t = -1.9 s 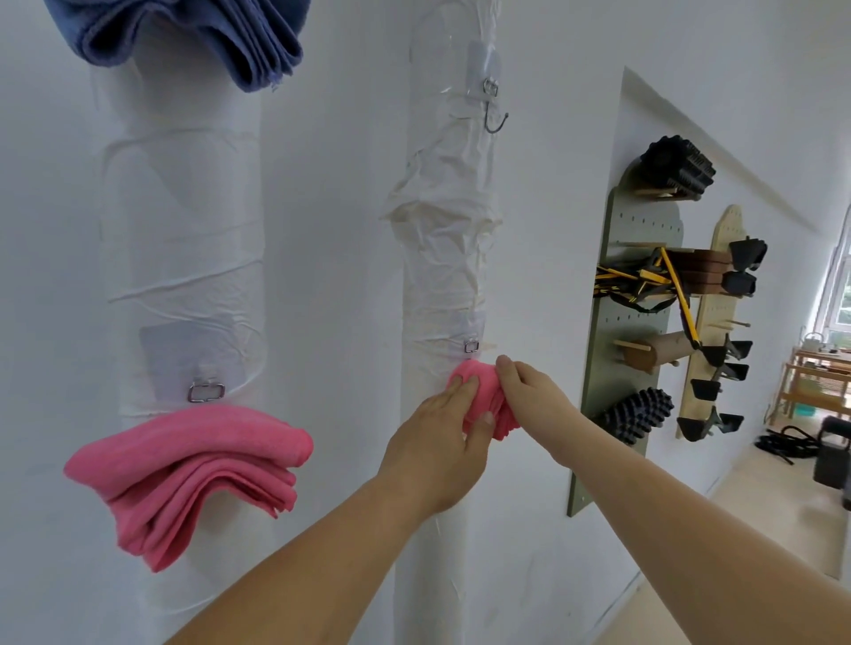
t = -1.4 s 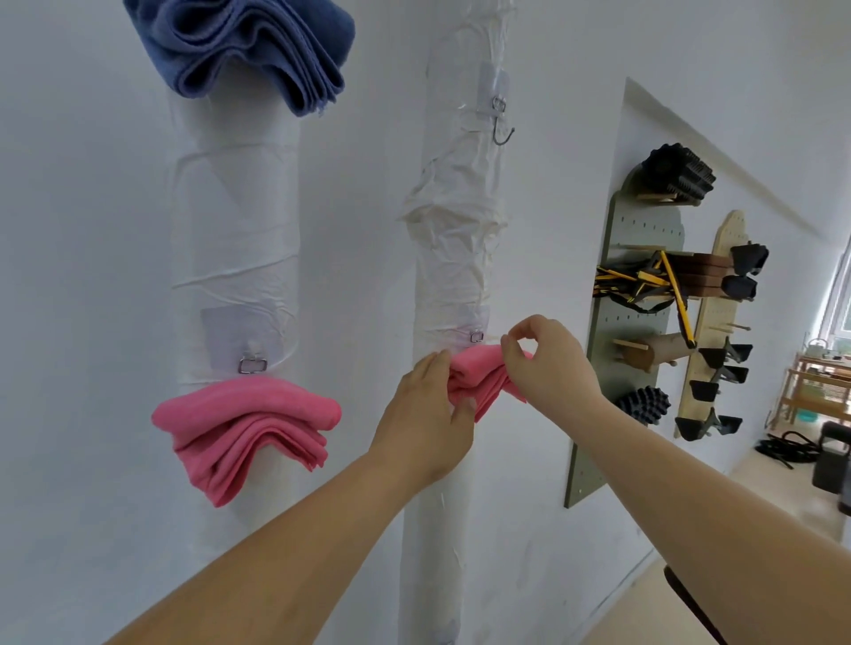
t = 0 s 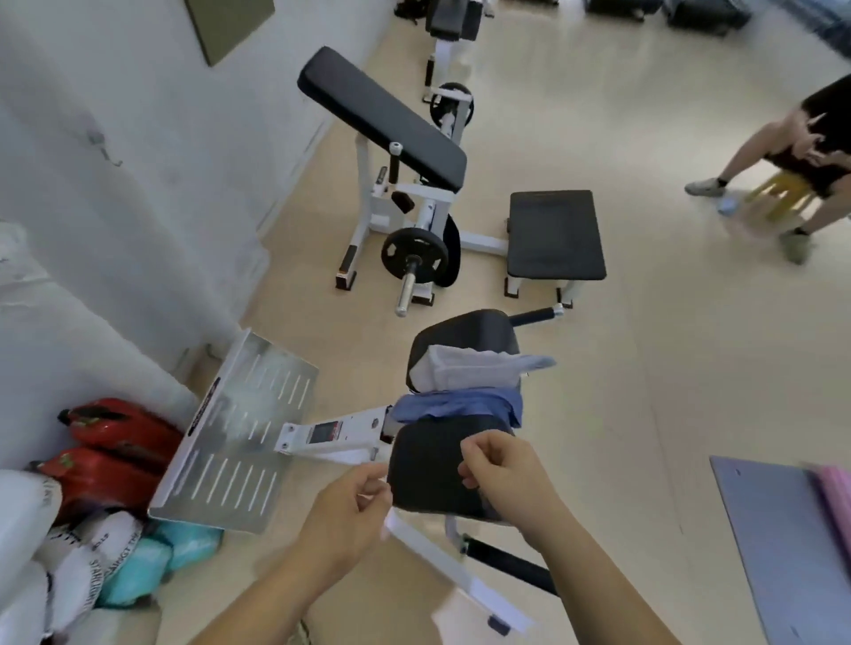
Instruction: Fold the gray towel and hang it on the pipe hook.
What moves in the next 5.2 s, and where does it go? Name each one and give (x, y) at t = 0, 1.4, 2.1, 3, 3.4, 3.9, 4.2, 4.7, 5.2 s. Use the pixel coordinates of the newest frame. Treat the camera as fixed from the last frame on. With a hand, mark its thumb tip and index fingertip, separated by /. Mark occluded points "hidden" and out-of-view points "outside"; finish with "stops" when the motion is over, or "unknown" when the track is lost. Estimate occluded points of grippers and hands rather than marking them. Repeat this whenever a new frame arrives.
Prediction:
gray towel: (472, 368) (489, 358) (597, 332) (609, 310) (603, 320) (660, 307) (594, 299) (563, 344) (480, 402)
left hand: (383, 498)/(390, 474) (552, 404)/(527, 397) (600, 377)/(585, 378) (619, 249)/(622, 250) (631, 279)/(629, 309) (654, 274)/(647, 266) (617, 370)/(614, 362) (534, 454)/(524, 458) (477, 503)/(476, 506)
right hand: (468, 445)/(462, 462) (523, 353)/(530, 354) (623, 257)/(618, 269) (645, 299)/(620, 300) (586, 256)/(590, 244) (662, 261)/(671, 264) (583, 174)/(578, 184) (520, 187)/(510, 195) (483, 349)/(471, 349)

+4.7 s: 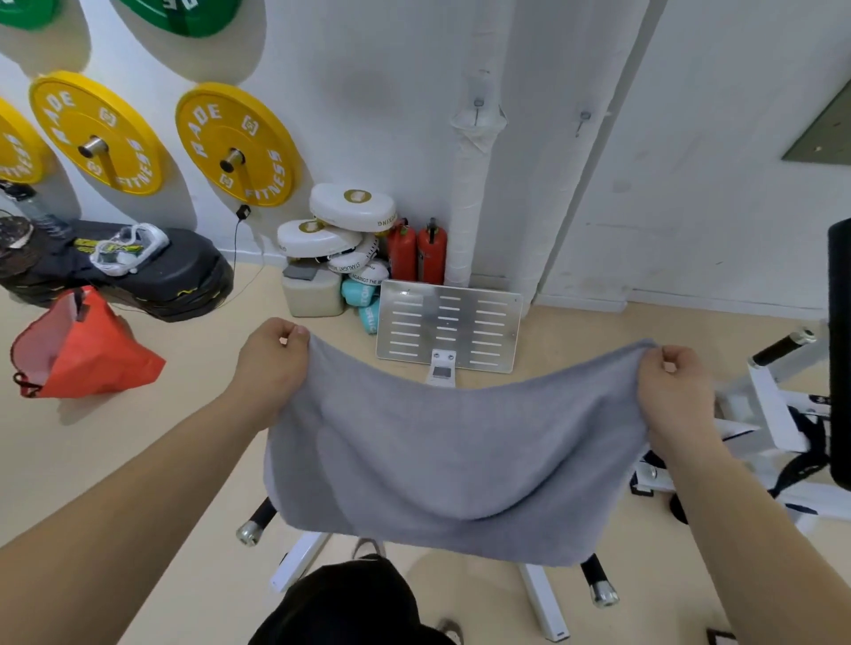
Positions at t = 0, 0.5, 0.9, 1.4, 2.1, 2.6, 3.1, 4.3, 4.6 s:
gray towel: (459, 459) (423, 422) (412, 420) (437, 390) (492, 408) (494, 416) (500, 446) (501, 287) (469, 323)
left hand: (296, 326)/(302, 335) (327, 408)/(327, 412) (303, 411)/(288, 434) (385, 372)/(389, 357) (486, 418)/(521, 427) (504, 380)/(505, 380) (533, 402)/(537, 411) (455, 255)/(443, 240) (394, 328)/(397, 324)
right hand: (657, 351)/(648, 353) (482, 423)/(487, 420) (461, 430)/(470, 415) (402, 395)/(403, 402) (517, 434)/(531, 432) (550, 450)/(562, 458) (561, 476)/(561, 477) (598, 302)/(597, 301) (552, 348)/(557, 346)

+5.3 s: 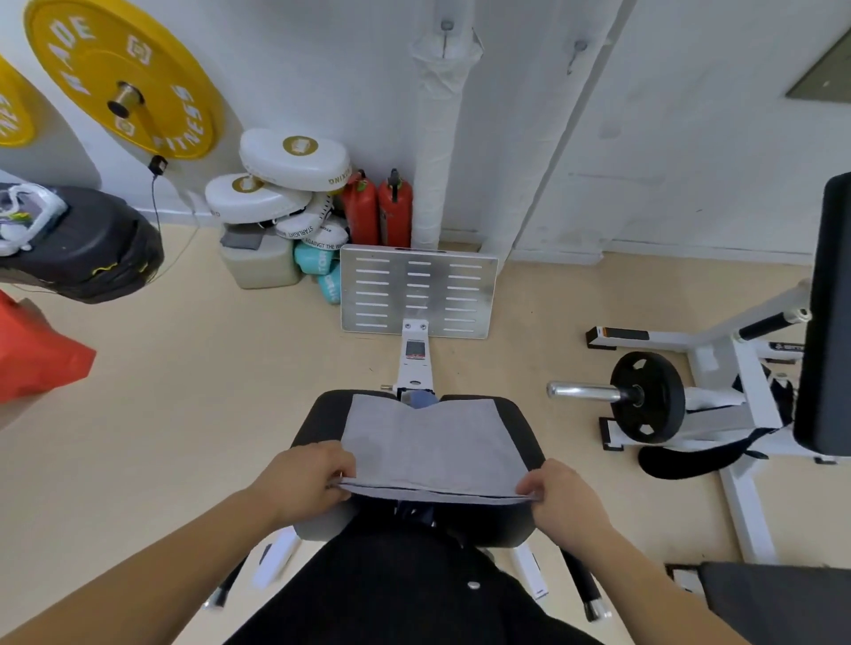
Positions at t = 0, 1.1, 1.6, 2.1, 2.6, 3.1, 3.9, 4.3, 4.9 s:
gray towel: (432, 450) (437, 472) (434, 469) (421, 474) (305, 473) (335, 476) (337, 470) (333, 462) (354, 472)
left hand: (344, 488)/(341, 484) (350, 441)/(352, 444) (372, 442)/(348, 447) (354, 462)/(345, 463) (240, 433)/(223, 451) (368, 438)/(354, 440) (315, 469)/(298, 468) (332, 446)/(323, 420) (361, 459)/(336, 447)
right hand: (542, 496)/(517, 493) (514, 445)/(512, 447) (496, 442)/(504, 457) (494, 468)/(496, 460) (378, 458)/(396, 425) (398, 478)/(392, 446) (341, 486)/(354, 440) (350, 475)/(347, 442) (389, 501)/(390, 463)

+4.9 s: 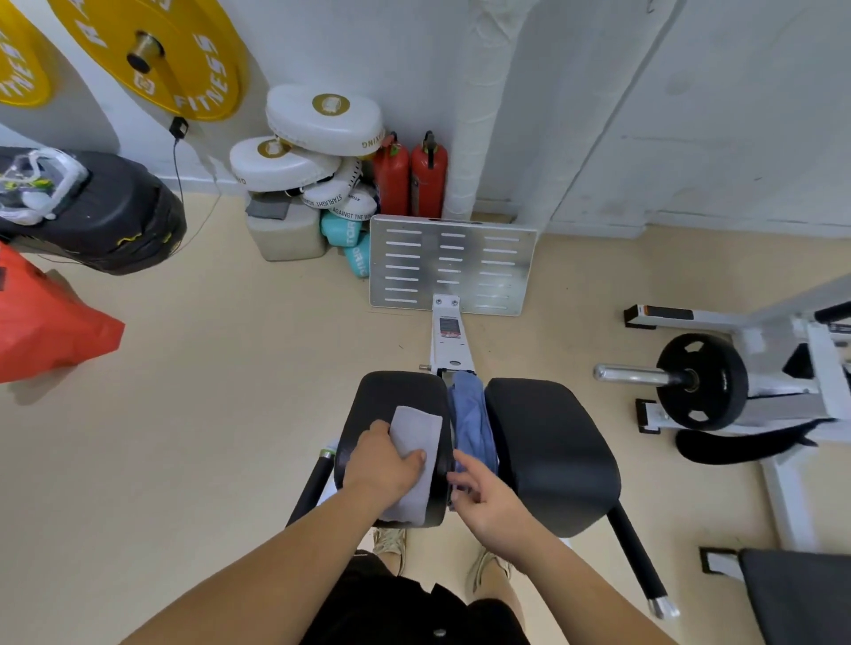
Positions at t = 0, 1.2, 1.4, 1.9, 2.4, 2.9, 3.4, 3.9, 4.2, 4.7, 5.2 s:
gray towel: (414, 461) (360, 543) (232, 451) (141, 231) (336, 14) outside (506, 7) (496, 39) stops
left hand: (421, 449)/(392, 434) outside/(220, 631) (46, 533)/(32, 477) outside outside outside outside outside outside outside outside
right hand: (457, 495)/(453, 454) outside/(409, 631) (189, 537)/(171, 485) (33, 195)/(25, 152) outside outside outside outside outside outside outside

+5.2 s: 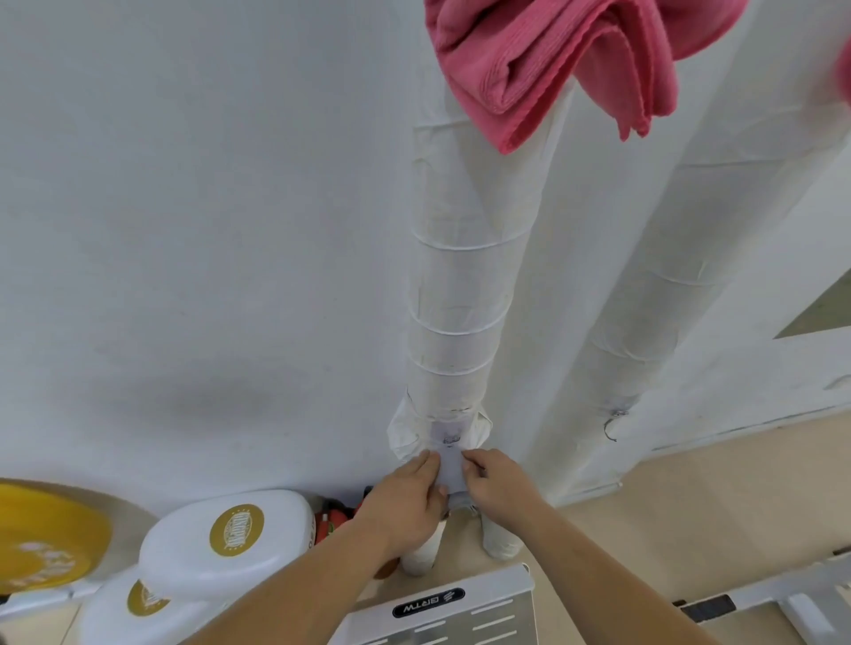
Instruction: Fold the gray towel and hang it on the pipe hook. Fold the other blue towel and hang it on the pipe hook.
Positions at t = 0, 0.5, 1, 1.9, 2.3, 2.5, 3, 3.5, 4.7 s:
left hand: (443, 481)/(436, 447) (387, 497)/(394, 470) outside unknown
right hand: (465, 464)/(460, 476) (489, 469)/(484, 457) outside unknown

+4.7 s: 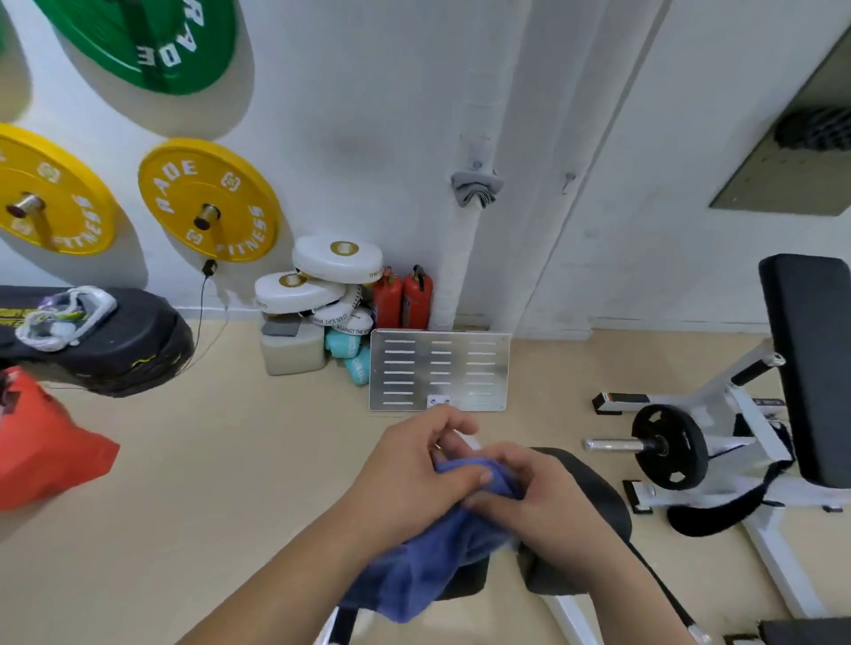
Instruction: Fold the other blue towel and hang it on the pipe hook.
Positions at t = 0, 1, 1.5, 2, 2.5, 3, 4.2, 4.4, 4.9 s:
blue towel: (432, 545) (570, 362) (564, 414) (547, 591) (525, 540) (475, 490) (498, 488) (505, 483) (506, 391)
left hand: (487, 472)/(483, 433) (534, 326)/(520, 323) (500, 432)/(487, 437) outside (443, 524)/(446, 533) (403, 432)/(407, 445) (478, 467)/(480, 462) (498, 436)/(497, 433) (479, 387)/(455, 388)
right hand: (470, 492)/(458, 466) (693, 256)/(679, 253) (690, 402)/(683, 395) (665, 604)/(648, 590) (614, 511)/(618, 525) (543, 434)/(541, 446) (507, 461)/(467, 426) (510, 446)/(498, 438) (550, 356)/(555, 353)

